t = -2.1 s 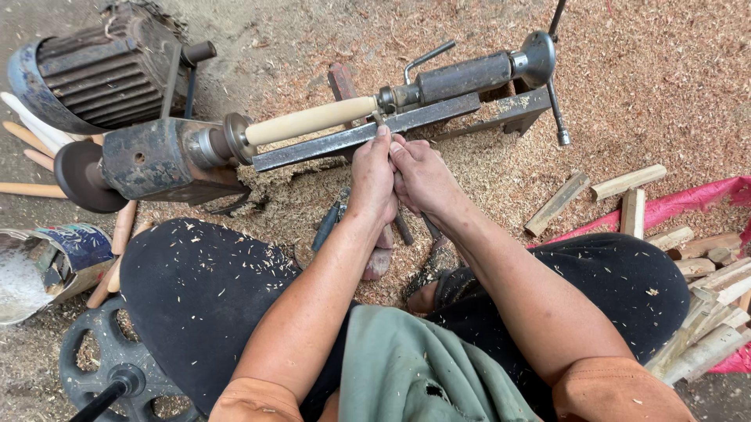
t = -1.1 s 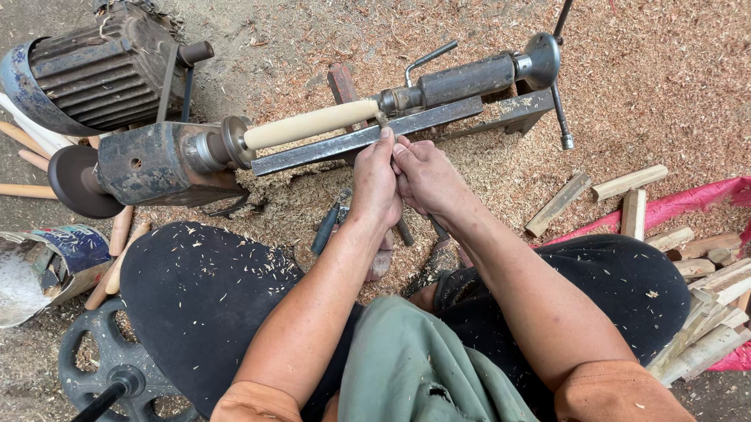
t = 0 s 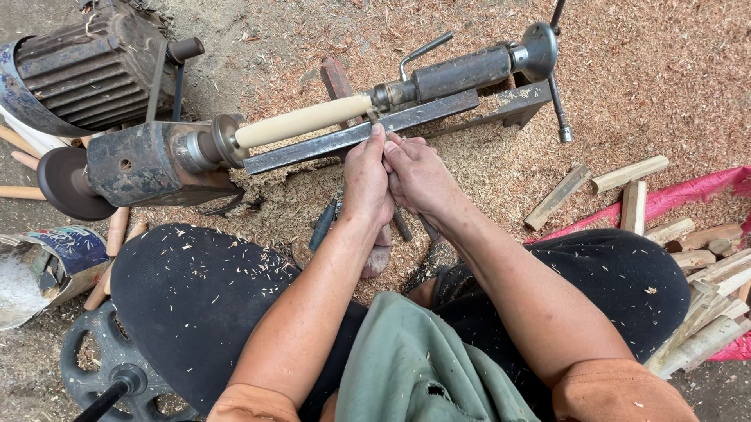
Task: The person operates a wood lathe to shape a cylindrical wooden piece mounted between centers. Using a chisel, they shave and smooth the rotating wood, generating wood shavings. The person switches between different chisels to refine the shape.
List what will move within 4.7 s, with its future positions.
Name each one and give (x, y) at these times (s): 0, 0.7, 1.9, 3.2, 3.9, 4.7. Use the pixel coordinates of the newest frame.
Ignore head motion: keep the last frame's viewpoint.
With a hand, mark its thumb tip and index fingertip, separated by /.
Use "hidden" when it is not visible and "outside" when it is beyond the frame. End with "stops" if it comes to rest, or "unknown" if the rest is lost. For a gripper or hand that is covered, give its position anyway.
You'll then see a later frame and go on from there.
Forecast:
narrow metal chisel: (404, 175) (412, 173) (430, 167) (421, 174) (411, 202) (372, 223)
left hand: (373, 126)/(397, 138) (381, 122)/(406, 135) (391, 121)/(419, 130) (389, 127)/(417, 136) (354, 201)/(347, 229) (291, 216)/(292, 231)
right hand: (388, 143)/(388, 169) (398, 140)/(398, 167) (404, 137)/(400, 166) (402, 141)/(401, 168) (410, 190)/(420, 201) (344, 230)/(344, 217)

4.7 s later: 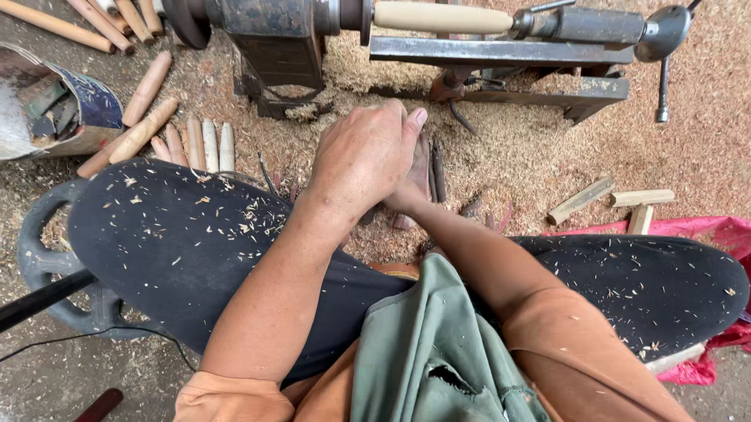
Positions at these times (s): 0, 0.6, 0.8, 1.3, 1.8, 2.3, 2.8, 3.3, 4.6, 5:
wide flat chisel: hidden (427, 155) (411, 132) (386, 114) (382, 118) (381, 118) (397, 122) (427, 123) (503, 131) (505, 129)
left hand: (420, 114)/(396, 138) (434, 118)/(415, 145) (412, 74)/(423, 111) (392, 60)/(405, 97) (389, 65)/(403, 96) (381, 71)/(395, 94) (400, 67)/(412, 100) (425, 73)/(429, 104) (490, 77)/(499, 111) (488, 75)/(500, 110)
right hand: (375, 184)/(374, 173) (434, 134)/(415, 157) (424, 95)/(402, 130) (399, 76)/(379, 101) (396, 82)/(375, 107) (388, 90)/(373, 105) (407, 91)/(387, 104) (440, 91)/(421, 111) (512, 93)/(504, 126) (513, 89)/(506, 118)

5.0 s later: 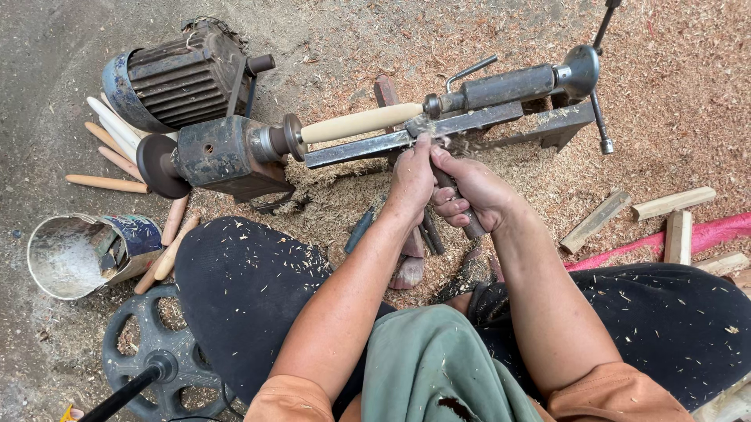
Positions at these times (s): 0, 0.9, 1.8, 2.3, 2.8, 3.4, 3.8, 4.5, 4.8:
wide flat chisel: (446, 181) (433, 186) (419, 185) (406, 186) (385, 191) (364, 194) (350, 196) (345, 203) (351, 200)
left hand: (422, 136)/(444, 161) (414, 139)/(435, 162) (402, 139)/(421, 165) (388, 142)/(408, 165) (370, 148)/(390, 168) (352, 155)/(367, 168) (337, 154)/(357, 171) (335, 156)/(354, 178) (342, 156)/(359, 169)
right hand: (436, 150)/(436, 176) (421, 153)/(418, 184) (410, 154)/(402, 184) (399, 159)/(390, 185) (376, 164)/(368, 193) (355, 172)/(348, 195) (344, 171)/(336, 197) (340, 176)/(332, 196) (342, 174)/(333, 190)

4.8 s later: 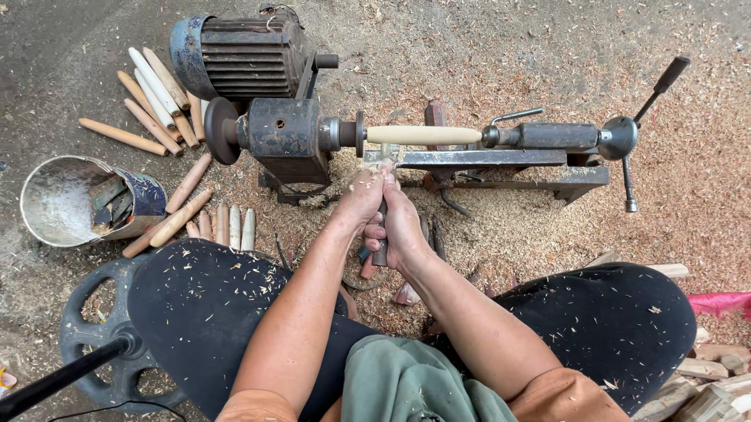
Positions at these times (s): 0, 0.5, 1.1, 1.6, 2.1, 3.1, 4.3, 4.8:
wide flat chisel: (385, 205) (398, 206) (419, 205) (448, 206) (473, 208) (462, 207) (436, 203) (427, 200)
left hand: (386, 162)/(393, 179) (394, 164)/(406, 185) (413, 167)/(421, 188) (444, 163)/(450, 186) (464, 162)/(465, 189) (453, 161)/(463, 189) (432, 168)/(437, 185) (421, 159)/(431, 183)
right hand: (388, 178)/(376, 191) (400, 191)/(389, 200) (421, 187)/(411, 199) (451, 183)/(440, 198) (476, 186)/(468, 202) (463, 178)/(452, 200) (437, 181)/(427, 203) (429, 175)/(420, 199)

